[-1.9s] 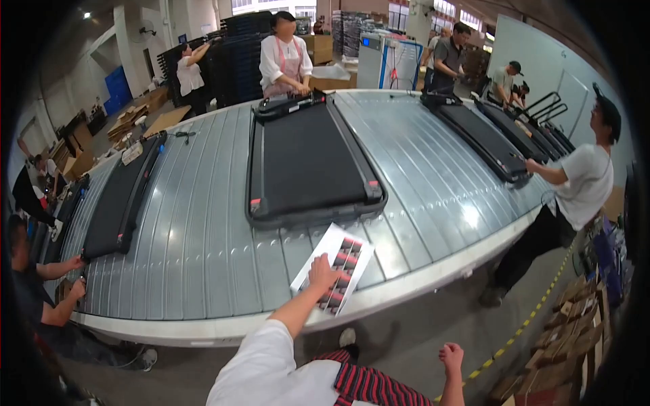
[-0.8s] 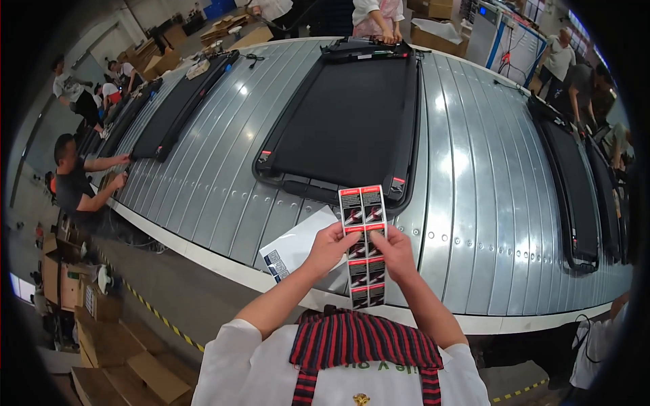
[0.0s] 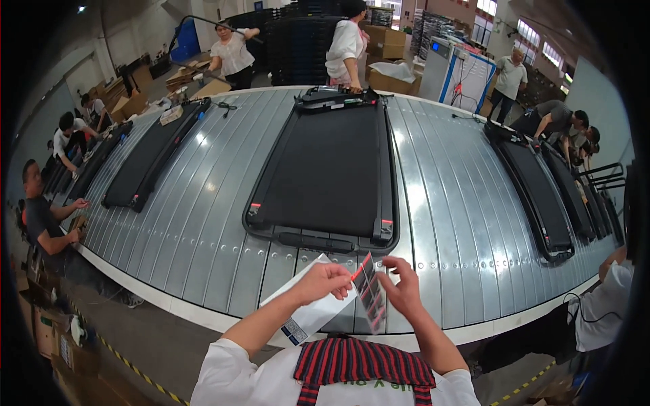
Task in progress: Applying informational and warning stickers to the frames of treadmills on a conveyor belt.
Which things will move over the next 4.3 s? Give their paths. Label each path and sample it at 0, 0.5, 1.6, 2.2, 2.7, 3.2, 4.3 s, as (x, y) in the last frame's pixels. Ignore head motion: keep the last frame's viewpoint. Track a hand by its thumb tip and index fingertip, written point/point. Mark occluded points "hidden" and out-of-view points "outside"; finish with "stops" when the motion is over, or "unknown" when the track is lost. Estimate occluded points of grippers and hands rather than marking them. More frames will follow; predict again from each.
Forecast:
red and black warning sticker strip: (370, 292) (337, 293) (311, 302) (318, 276) (313, 257) (352, 291) (343, 265)
red and black warning sticker: hidden hidden hidden (329, 252) (348, 253) (354, 268) (388, 215)
left hand: (348, 280)/(351, 281) (348, 273)/(351, 277) (320, 282)/(322, 284) (313, 266)/(317, 264) (297, 251)/(300, 246) (361, 276)/(364, 258) (358, 236)/(355, 239)
right hand: (380, 275)/(386, 261) (355, 276)/(355, 271) (325, 286)/(325, 283) (329, 266)/(326, 267) (365, 257)/(366, 255) (369, 271)/(364, 265) (394, 214)/(394, 218)

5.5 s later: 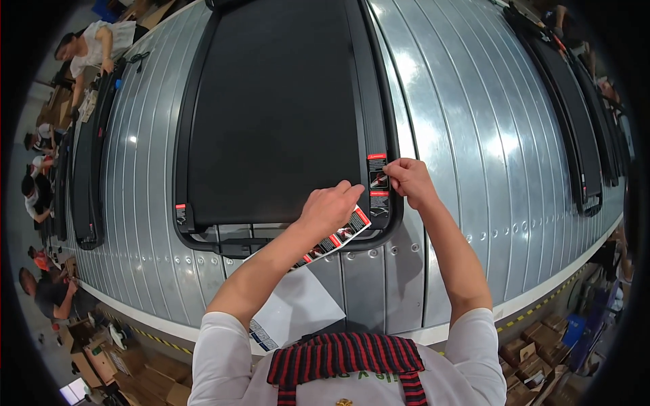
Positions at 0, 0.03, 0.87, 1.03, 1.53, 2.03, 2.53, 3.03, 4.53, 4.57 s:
red and black warning sticker strip: (331, 241) (331, 240) (328, 243) (328, 243) (328, 242) (329, 243) (316, 244) (317, 320) (306, 298) (306, 298)
left hand: (355, 200)/(357, 192) (355, 200)/(358, 191) (352, 202)/(363, 189) (352, 203)/(362, 189) (351, 202)/(367, 186) (352, 203)/(368, 185) (357, 178)/(365, 166) (373, 291)/(379, 281) (363, 161)/(380, 130) (363, 162)/(379, 130)
right hand: (385, 167)/(388, 172) (385, 167)/(388, 172) (386, 167)/(389, 172) (386, 167)/(389, 172) (387, 167)/(389, 172) (388, 171)/(396, 150) (381, 170)/(385, 151) (381, 169)/(386, 151) (370, 167)/(376, 152) (370, 167)/(376, 152)

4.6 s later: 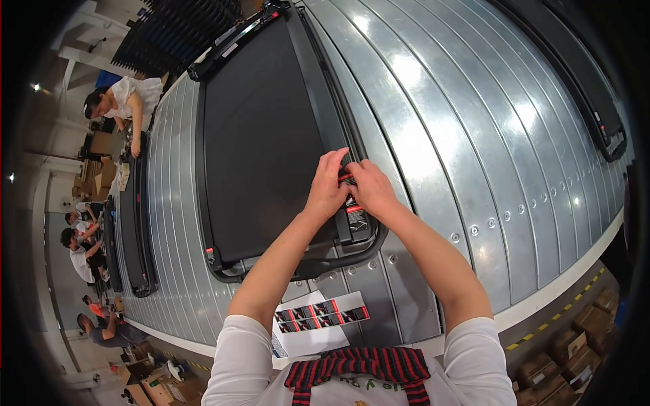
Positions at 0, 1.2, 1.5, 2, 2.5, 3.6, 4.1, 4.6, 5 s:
red and black warning sticker strip: (321, 315) (321, 315) (321, 315) (321, 315) (329, 310) (222, 324) (219, 330) (194, 340) (176, 323)
white sheet of QR code stickers: (309, 331) (309, 331) (309, 331) (309, 331) (309, 331) (250, 341) (226, 327) (200, 330) (161, 293)
left hand: (343, 184)/(346, 151) (344, 187)/(337, 183) (345, 185)/(342, 170) (317, 233)/(308, 218) (302, 319)/(288, 294) (217, 331)/(221, 318) (209, 342)/(215, 329) (192, 359)/(195, 343) (175, 334)/(178, 323)
right hand: (351, 186)/(352, 172) (353, 179)/(357, 177) (354, 180)/(358, 177) (354, 180)/(355, 153) (340, 192)/(344, 177) (211, 351)/(212, 346) (189, 339)/(193, 329) (154, 329)/(157, 315) (178, 344)/(170, 340)

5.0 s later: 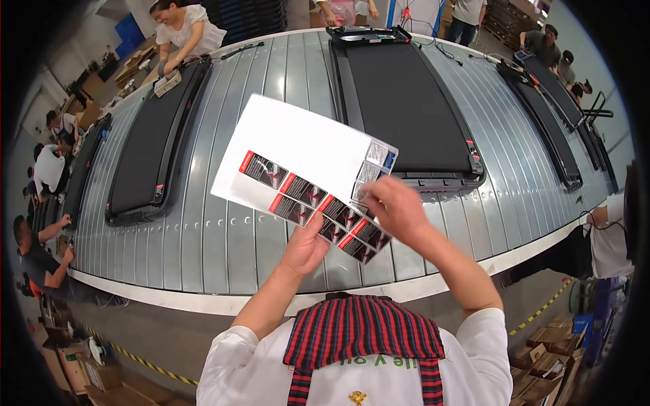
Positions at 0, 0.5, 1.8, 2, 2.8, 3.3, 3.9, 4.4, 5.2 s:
red and black warning sticker strip: (310, 205) (316, 208) (313, 210) (333, 203) (345, 209) (291, 255) (326, 211) (346, 194) (352, 185)
white sheet of QR code stickers: (303, 162) (308, 168) (289, 174) (313, 174) (339, 167) (306, 267) (340, 231) (354, 216) (360, 206)
blue and white QR code sticker: hidden hidden (326, 230) (338, 220) (383, 184) (406, 165) (365, 146) stops
left hand: (319, 213)/(329, 198) (322, 215)/(327, 206) (309, 217)/(310, 210) (327, 219)/(331, 213) (341, 218)/(340, 213) (283, 249)/(285, 245) (315, 199)/(314, 201) (335, 182)/(337, 183) (338, 172)/(342, 171)
right hand: (371, 203)/(367, 192) (354, 229)/(353, 214) (341, 220)/(343, 221) (302, 244)/(309, 234) (360, 232)/(358, 227) (418, 166)/(418, 170) (370, 146)/(373, 150) stops

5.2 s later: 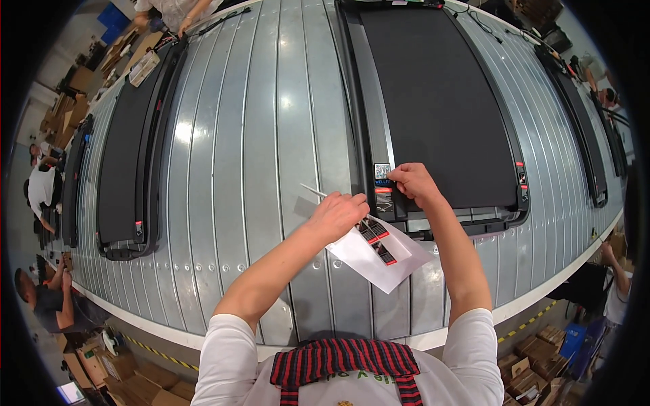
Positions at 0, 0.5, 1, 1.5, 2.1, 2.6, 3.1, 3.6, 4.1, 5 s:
red and black warning sticker strip: (368, 229) (368, 231) (371, 226) (374, 230) (375, 231) (376, 233) (375, 233) (262, 295) (195, 312) (119, 314)
white sheet of QR code stickers: (376, 252) (376, 253) (379, 253) (375, 258) (376, 255) (377, 256) (377, 254) (276, 269) (210, 288) (118, 305)
left hand: (349, 214)/(354, 213) (348, 214)/(354, 212) (360, 210)/(359, 208) (362, 211)/(367, 207) (366, 211)/(367, 209) (367, 212)/(369, 210) (366, 209)/(366, 208) (239, 300)/(241, 295) (190, 326)/(193, 317) (119, 323)/(122, 317)
right hand: (391, 175)/(394, 180) (391, 175)/(395, 180) (393, 175)/(396, 179) (393, 176)/(394, 182) (394, 177)/(395, 180) (394, 176)/(396, 179) (395, 174)/(404, 166) (370, 190)/(387, 170) (263, 290)/(250, 288) (128, 318)/(127, 302)

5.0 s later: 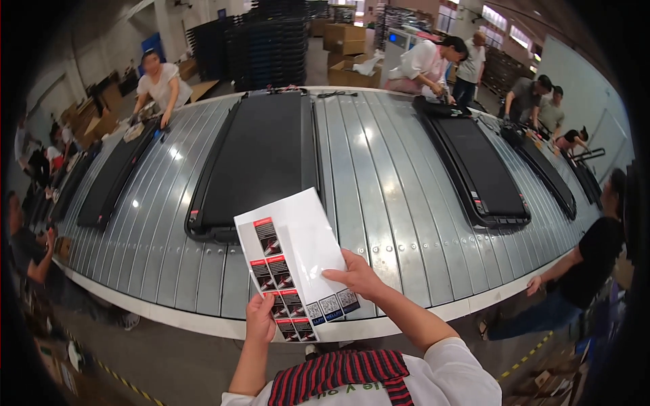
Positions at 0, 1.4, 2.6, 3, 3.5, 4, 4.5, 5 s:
red and black warning sticker strip: (277, 279) (272, 261) (236, 228) (227, 241) (218, 259) (238, 259) (294, 274) (280, 276)
white sheet of QR code stickers: (300, 259) (268, 220) (221, 198) (227, 205) (220, 210) (247, 211) (326, 222) (297, 242)
red and black warning sticker: hidden hidden hidden hidden hidden (244, 222) (289, 242) (306, 242)
left hand: (271, 292)/(277, 284) (259, 249)/(268, 245) (220, 201)/(234, 203) (221, 215)/(233, 220) (214, 223)/(226, 227) (241, 221)/(246, 228) (308, 241)/(309, 238) (289, 247)/(289, 254)
right hand: (328, 269)/(328, 251) (272, 263)/(274, 255) (242, 211)/(245, 205) (226, 226)/(233, 219) (223, 234)/(229, 232) (242, 237)/(245, 233) (302, 240)/(300, 232) (317, 244)/(319, 243)

